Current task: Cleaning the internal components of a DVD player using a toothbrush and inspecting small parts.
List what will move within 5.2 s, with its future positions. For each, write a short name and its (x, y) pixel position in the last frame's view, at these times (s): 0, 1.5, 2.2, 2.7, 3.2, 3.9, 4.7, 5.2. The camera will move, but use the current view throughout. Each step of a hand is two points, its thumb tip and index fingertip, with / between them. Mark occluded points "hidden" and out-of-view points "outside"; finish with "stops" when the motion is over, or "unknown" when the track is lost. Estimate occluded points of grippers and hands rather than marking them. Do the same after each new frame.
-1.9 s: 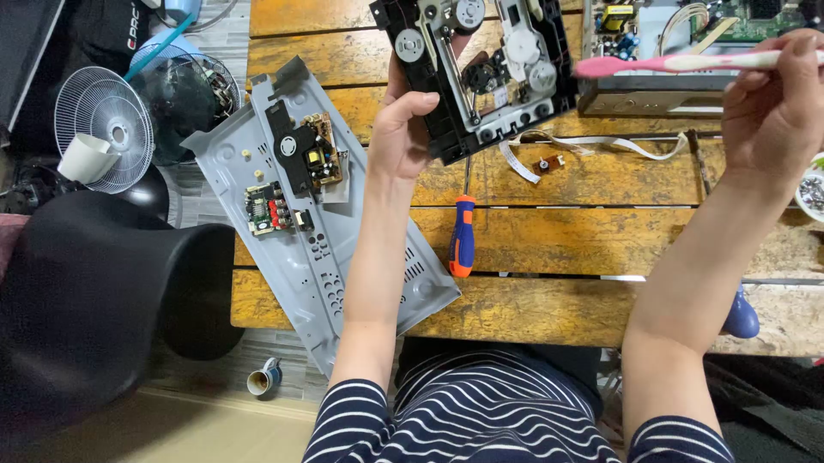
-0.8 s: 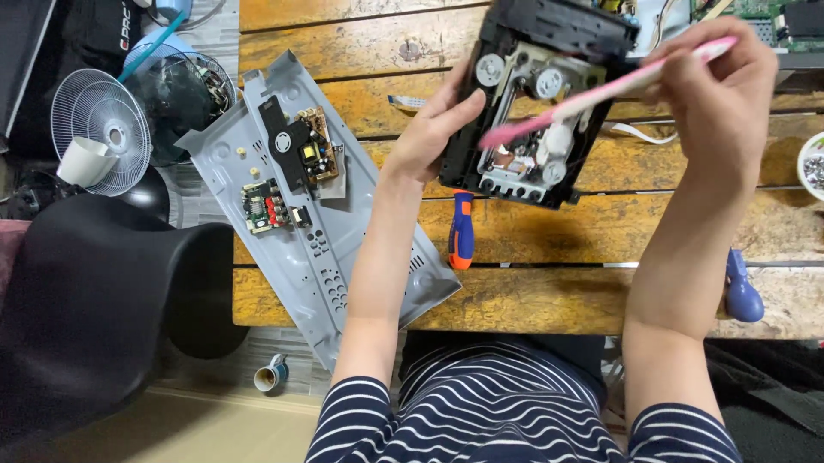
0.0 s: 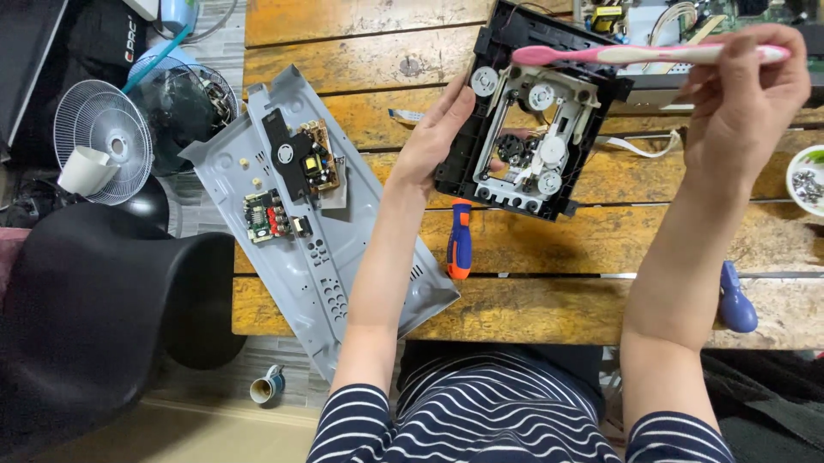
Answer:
pink and white toothbrush: (650, 54) (690, 47) (676, 107) (619, 87) (678, 36) (552, 87) (614, 66) (563, 74)
black DVD drive mechanism: (530, 113) (568, 74) (567, 86) (494, 93) (476, 98) (487, 106) (454, 107) (423, 107)
black ribbon cable with small green board: hidden hidden hidden hidden hidden hidden (582, 113) (538, 105)
left hand: (473, 95)/(478, 66) (430, 71)/(421, 34) (418, 71)/(450, 55) (410, 75)/(444, 49) (411, 75)/(448, 57) (420, 76)/(450, 61) (392, 85)/(382, 70) (373, 93)/(388, 92)
right hand: (734, 36)/(738, 45) (781, 40)/(773, 57) (756, 86)/(762, 83) (695, 63)/(689, 67) (698, 49)/(676, 28) (514, 144)/(524, 118) (617, 117)/(622, 102) (559, 109)/(571, 109)

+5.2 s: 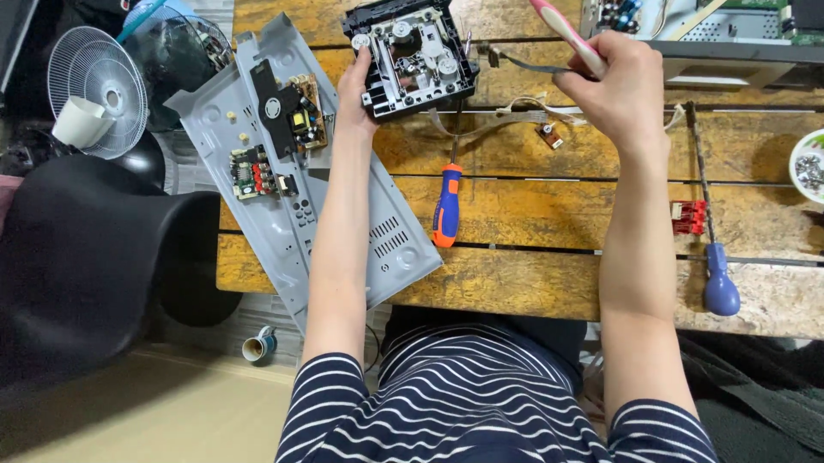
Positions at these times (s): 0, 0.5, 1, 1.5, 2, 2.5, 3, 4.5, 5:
pink and white toothbrush: (570, 35) (598, 41) (632, 28) (624, 37) (583, 29) (548, 61) (543, 52) (577, 19) (561, 15)
black ribbon cable with small green board: (541, 68) (541, 69) (546, 38) (549, 39) (432, 36) (439, 45) (472, 65) (460, 45) (432, 55)
left hand: (369, 47)/(386, 48) (373, 45)/(350, 55) (368, 44)/(349, 50) (494, 63)/(493, 20) (421, 18)/(432, 17) (432, 29)/(435, 17) (467, 42)/(490, 46) (471, 42)/(455, 66) (431, 18)/outside
right hand: (563, 74)/(576, 74) (570, 77)/(577, 74) (600, 41)/(606, 38) (595, 46)/(603, 45) (598, 50)/(577, 59) (582, 72)/(570, 59) (576, 58)/(566, 48) (598, 47)/(594, 31) (578, 43)/(573, 24)

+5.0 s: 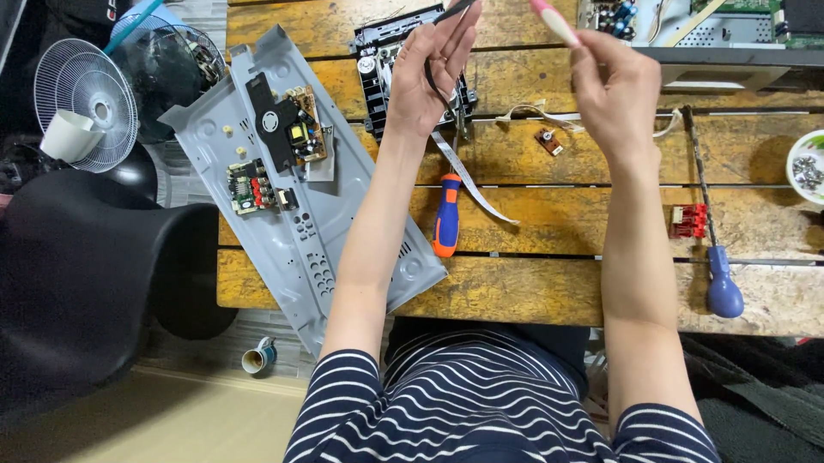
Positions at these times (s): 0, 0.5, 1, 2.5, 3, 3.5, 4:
pink and white toothbrush: (558, 24) (499, 66) (486, 91) (526, 98) (551, 71) (528, 87) (548, 68)
black DVD drive mechanism: (393, 71) (393, 71) (393, 71) (415, 81) (423, 76) (415, 97) (403, 135)
black ribbon cable with small green board: (430, 67) (420, 68) (418, 76) (385, 97) (380, 90) (366, 102) (349, 136)
left hand: (429, 31)/(458, 11) (416, 25)/(444, 33) (397, 28)/(411, 30) (386, 75)/(355, 80) (376, 62)/(371, 50) (364, 67)/(362, 47) (351, 97)/(353, 68)
right hand: (576, 51)/(570, 33) (524, 82)/(510, 66) (515, 106)/(500, 97) (559, 108)/(552, 113) (578, 91)/(574, 83) (576, 93)/(570, 82) (592, 84)/(587, 68)

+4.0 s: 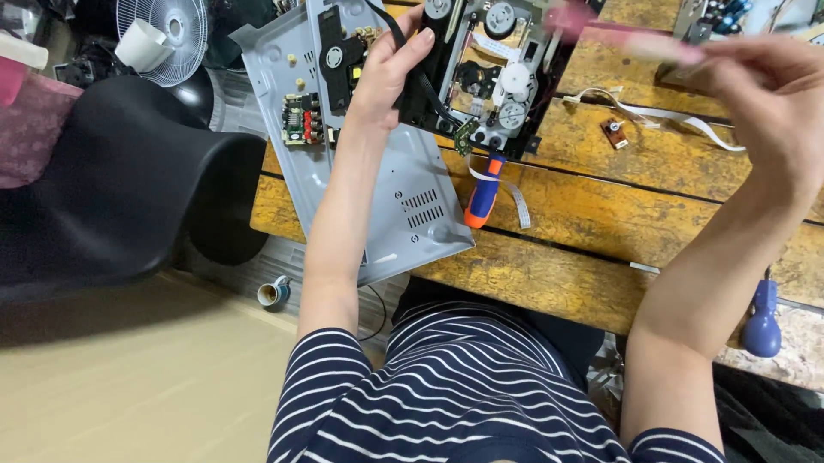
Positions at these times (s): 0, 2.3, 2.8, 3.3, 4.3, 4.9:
pink and white toothbrush: (650, 45) hidden hidden hidden (778, 168) (743, 131)
black DVD drive mechanism: (487, 71) (353, 61) stops
black ribbon cable with small green board: (420, 77) (321, 80) (316, 85) (311, 91) stops
small brown and green circuit board: (614, 132) (614, 132) (614, 132) (624, 158) (620, 109) (622, 142)
left hand: (431, 37)/(440, 6) (316, 49)/(316, 47) (348, 48)/(318, 6) (603, 146)/(620, 152) (615, 112)/(632, 102) (617, 141)/(650, 111)

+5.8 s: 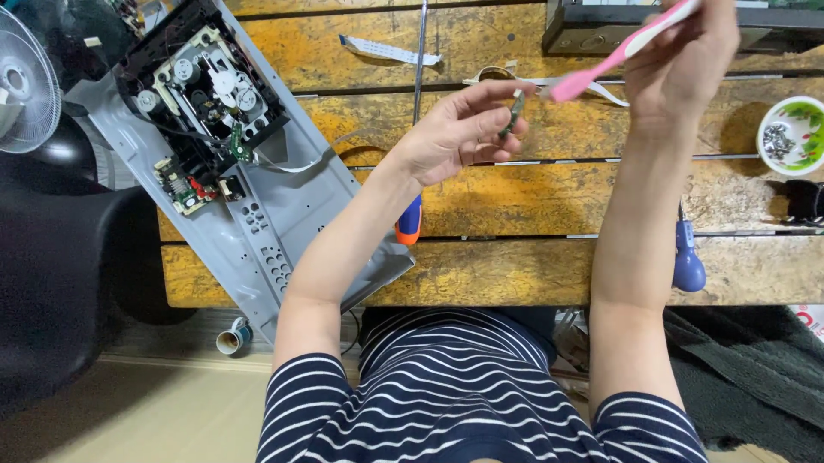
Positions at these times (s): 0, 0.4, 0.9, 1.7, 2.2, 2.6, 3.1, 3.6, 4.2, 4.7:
pink and white toothbrush: (627, 49) (555, 74) (576, 96) (581, 88) (565, 96) (565, 91) (572, 92) (573, 93) (561, 83) (566, 76)
small brown and green circuit board: (512, 116) (494, 112) (484, 104) (486, 91) (486, 95) (480, 93) (467, 92) (460, 82) (469, 73) (463, 69)
left hand: (507, 121)/(528, 91) (501, 112)/(522, 97) (478, 102)/(500, 76) (472, 93)/(492, 64) (472, 97)/(489, 65) (473, 102)/(483, 64) (470, 97)/(470, 71) (458, 84)/(461, 53) (451, 73)/(464, 47) (442, 69)/(458, 45)
right hand: outside/(679, 6) outside/(603, 11) (651, 88)/(640, 85) (637, 95)/(640, 87) (628, 96)/(629, 90) (624, 96)/(627, 89) (636, 104)/(635, 96) (625, 98)/(627, 93) (621, 89)/(618, 88) (624, 89)/(624, 86)

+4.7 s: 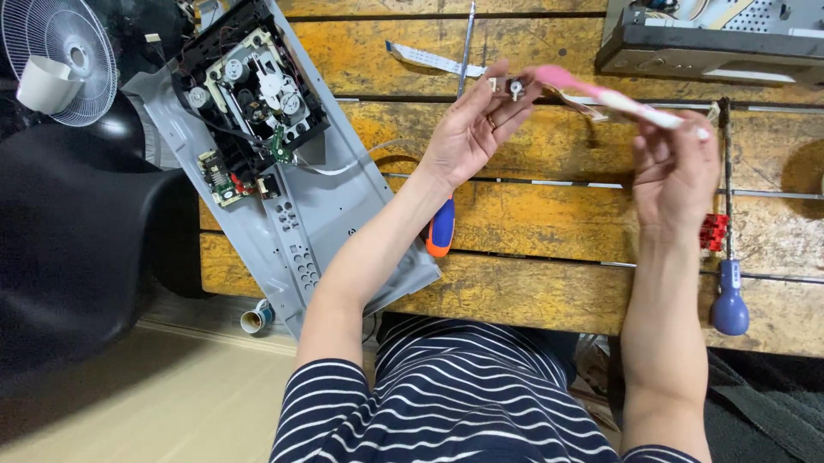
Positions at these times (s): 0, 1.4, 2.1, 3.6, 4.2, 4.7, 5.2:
pink and white toothbrush: (618, 102) (594, 92) (592, 89) (587, 111) (593, 114) (614, 96) (645, 94)
small brown and green circuit board: (509, 86) (500, 84) (505, 84) (505, 125) (507, 113) (504, 111) (517, 119)
left hand: (488, 88)/(507, 65) (485, 85)/(504, 62) (491, 86)/(508, 59) (501, 98)/(532, 95) (505, 100)/(528, 75) (500, 105)/(524, 77) (513, 114)/(536, 90)
right hand: (681, 121)/(681, 117) (669, 89)/(661, 91) (670, 90)/(663, 87) (671, 93)/(661, 86) (678, 93)/(672, 89) (692, 85)/(687, 87) (719, 85)/(720, 88)

